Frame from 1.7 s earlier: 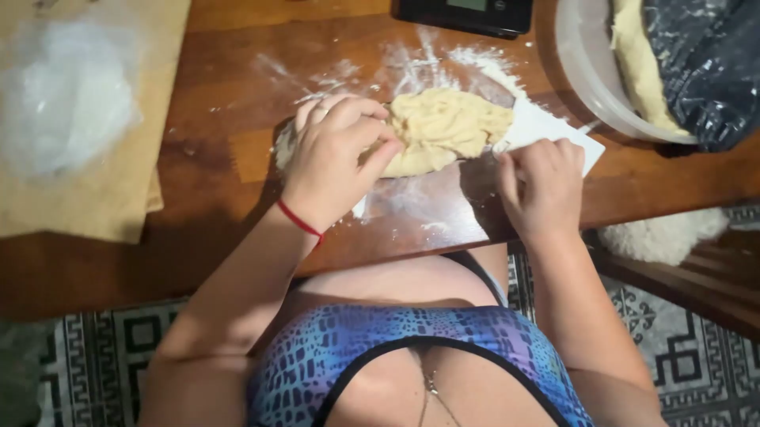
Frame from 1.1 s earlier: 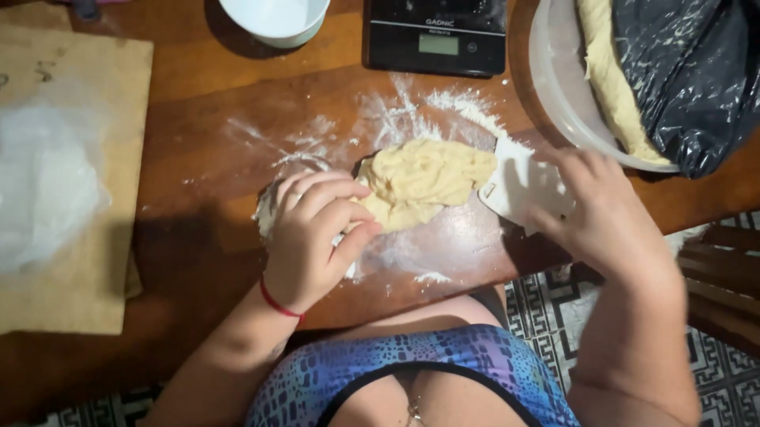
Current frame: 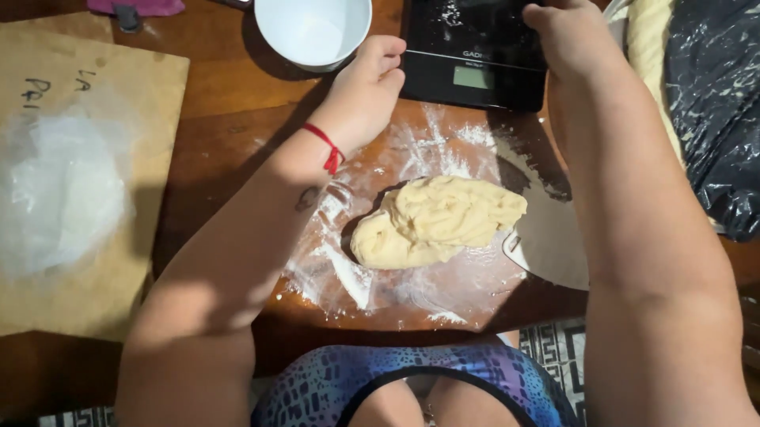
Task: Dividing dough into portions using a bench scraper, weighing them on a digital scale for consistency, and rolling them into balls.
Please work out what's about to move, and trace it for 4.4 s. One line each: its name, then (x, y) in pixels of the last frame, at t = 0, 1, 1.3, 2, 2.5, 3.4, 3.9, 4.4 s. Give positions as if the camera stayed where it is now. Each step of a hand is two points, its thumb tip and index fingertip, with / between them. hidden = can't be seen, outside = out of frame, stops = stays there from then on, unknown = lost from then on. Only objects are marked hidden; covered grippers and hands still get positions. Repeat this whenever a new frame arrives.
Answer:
black digital kitchen scale: (475, 42) (428, 78) stops
white bowl: (312, 26) (311, 27) (285, 35) (241, 60) stops
white rectangular bench scraper: (549, 237) (549, 237) (549, 237) (545, 240) (564, 216) (371, 254) (371, 275) (560, 315)
left hand: (396, 70)/(404, 47) (324, 73)/(311, 54) (290, 65)/(281, 82) (267, 205)/(269, 198) (307, 257)/(309, 241) (307, 270)/(302, 267) (355, 282)/(337, 260) (368, 281)/(359, 261)
right hand: (521, 12)/outside (528, 66)/(487, 50) (504, 127)/(466, 97) (541, 280)/(551, 196) (597, 258)/(579, 208) (402, 262)/(377, 213) (403, 286)/(378, 237) (578, 324)/(647, 311)

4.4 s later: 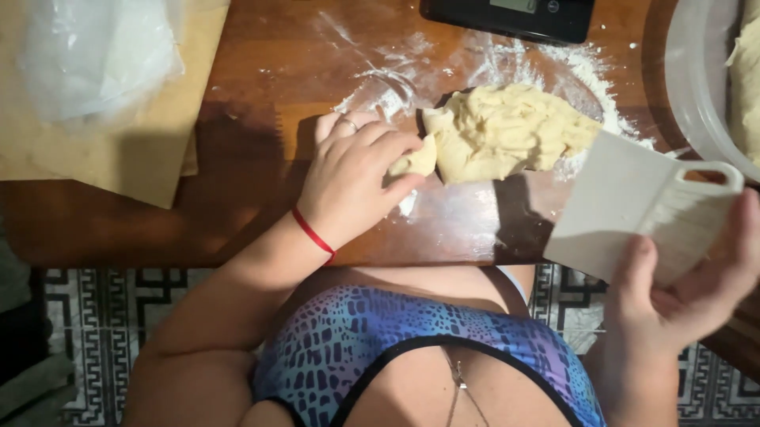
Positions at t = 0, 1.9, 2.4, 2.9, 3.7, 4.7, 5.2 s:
white rectangular bench scraper: (639, 216) (719, 153) outside outside (722, 178) outside outside
small dough piece: (416, 158) hidden outside outside outside stops
right hand: (648, 235)/(755, 206) (714, 187)/outside outside outside (733, 200)/outside outside outside

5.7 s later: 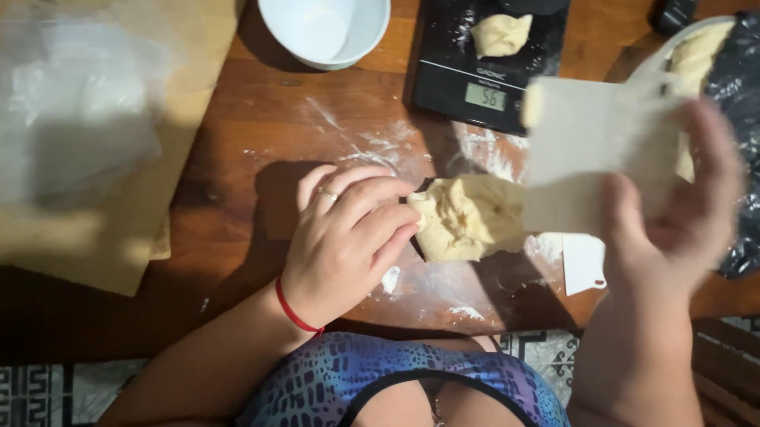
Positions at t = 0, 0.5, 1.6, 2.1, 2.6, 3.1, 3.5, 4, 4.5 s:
white rectangular bench scraper: (600, 154) (506, 293) (482, 217) (460, 210) (493, 287) (579, 369) (439, 292) (397, 254) (491, 281)
oblong dough piece: hidden hidden hidden hidden hidden (412, 229) (382, 232) (372, 238) (335, 226)
left hand: (415, 212)/(413, 223) (451, 253)/(443, 266) (371, 189)/(359, 170) (382, 213)/(378, 190) (402, 289)/(420, 222) (408, 269)/(396, 223) (367, 276)/(361, 234) (360, 266)/(353, 250) (354, 249)/(337, 230)
right hand: (618, 181)/(693, 115) (535, 288)/(535, 229) (508, 241)/(516, 194) (471, 238)/(480, 173) (517, 299)/(554, 288) (586, 382)/(668, 403) (458, 311)/(477, 267) (425, 272)/(417, 215) (500, 320)/(533, 249)

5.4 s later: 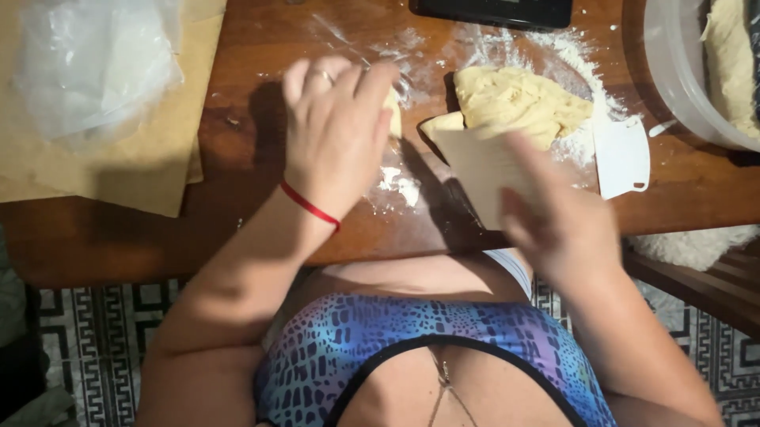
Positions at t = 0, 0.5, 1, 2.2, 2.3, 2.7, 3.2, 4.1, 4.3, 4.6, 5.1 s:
white rectangular bench scraper: (489, 172) (567, 117) (515, 96) (517, 133) (530, 153) (465, 167) (440, 153) (460, 133) (466, 149) (538, 175) (601, 134)
oblong dough piece: (391, 115) (364, 58) stops
triangular dough piece: (442, 127) (447, 135) hidden hidden (380, 108) stops
small dough piece: hidden hidden hidden (466, 106) (467, 107) (450, 108) (450, 108) (450, 108) (450, 108) (450, 108) (469, 126)
small dough piece: hidden hidden hidden hidden hidden (419, 161) (421, 162) (358, 170) (344, 171) stops
small dough piece: hidden hidden hidden hidden hidden hidden hidden (436, 150) (439, 162) (419, 178) (438, 164)
left hand: (387, 103)/(393, 85) (450, 145)/(440, 120) (441, 119)/(441, 81) (467, 192)/(428, 136) (434, 167)/(428, 154) (412, 189)/(406, 136) (398, 169)/(398, 165) (415, 184)/(403, 150) (439, 184)/(437, 161) (414, 175)/(418, 181) (459, 124)/(453, 112)
right hand: (512, 201)/(521, 142) (588, 141)/(628, 68) (533, 129)/(535, 54) (533, 161)/(541, 84) (545, 177)/(559, 100) (498, 190)/(492, 136) (473, 173)/(451, 121) (495, 155)/(467, 109) (493, 168)/(476, 110) (564, 203)/(577, 133) (630, 161)/(671, 91)

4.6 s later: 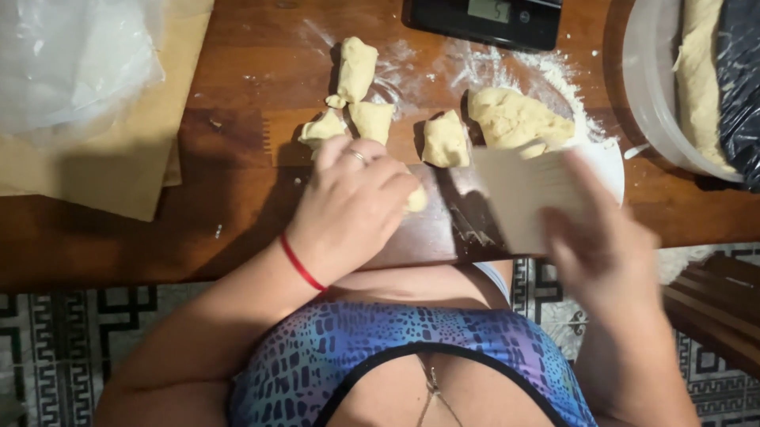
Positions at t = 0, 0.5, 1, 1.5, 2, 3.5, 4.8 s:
white rectangular bench scraper: (526, 196) (617, 158) (591, 125) (619, 189) (579, 105) (558, 193) (759, 185)
large lump of dough: (519, 120) (519, 120) (519, 120) (540, 127) (573, 140) stops
small dough piece: (445, 139) (458, 144) (436, 123) (416, 104) stops
small dough piece: (413, 197) (384, 196) stops
small dough piece: hidden hidden hidden hidden (491, 120) (491, 120) (535, 158)
left hand: (405, 191)/(409, 197) (450, 141)/(445, 129) (495, 139)/(495, 119) (498, 168)/(499, 184) (481, 198)/(494, 162) (442, 206)/(459, 188) (539, 190)/(549, 133)
right hand: (549, 224)/(565, 158) (612, 186)/(653, 124) (570, 156)/(575, 93) (593, 209)/(611, 145) (541, 141)/(562, 76) (565, 221)/(568, 180) (711, 227)/outside

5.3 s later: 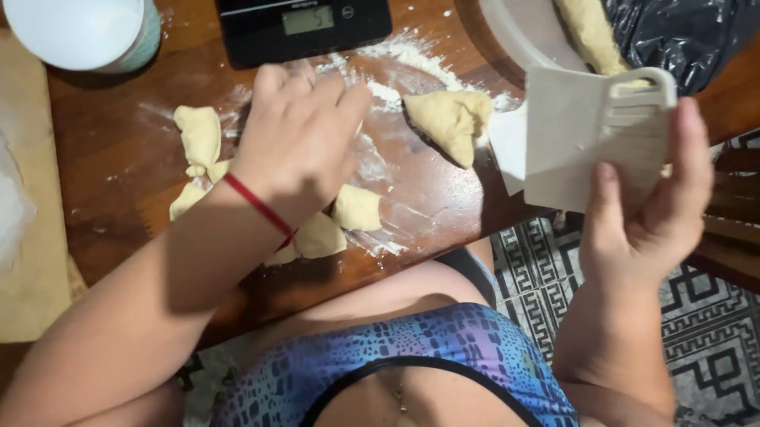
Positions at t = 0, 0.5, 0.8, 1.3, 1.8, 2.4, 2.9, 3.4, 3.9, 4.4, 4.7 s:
white rectangular bench scraper: (596, 140) (468, 97) (446, 79) (453, 145) (427, 134) (514, 106) (510, 110) stops
large lump of dough: (451, 121) (449, 124) (451, 112) (454, 94) (454, 94) (454, 94) (454, 94) (454, 94) hidden hidden hidden
small dough piece: hidden hidden hidden hidden hidden hidden outside outside (250, 78) (294, 103) (251, 128)
small dough piece: hidden hidden (425, 150) (419, 156) (393, 179) (383, 169) stops
left hand: (353, 136)/(355, 117) (448, 149)/(421, 107) (425, 169)/(403, 142) (418, 174)/(398, 153) (379, 173)/(381, 166) (262, 201)/(247, 206) (27, 180)/(39, 184) (48, 203)/(58, 200) (49, 220)/(59, 225) (49, 221)/(59, 228) (132, 223)/(112, 210)
right hand: (614, 164)/(684, 117) (500, 116)/(485, 53) (477, 101)/(469, 24) (481, 159)/(495, 97) (455, 159)/(466, 88) (544, 92)/(570, 45) outside outside (265, 74)/(258, 53) (317, 105)/(303, 91) (271, 129)/(263, 117)

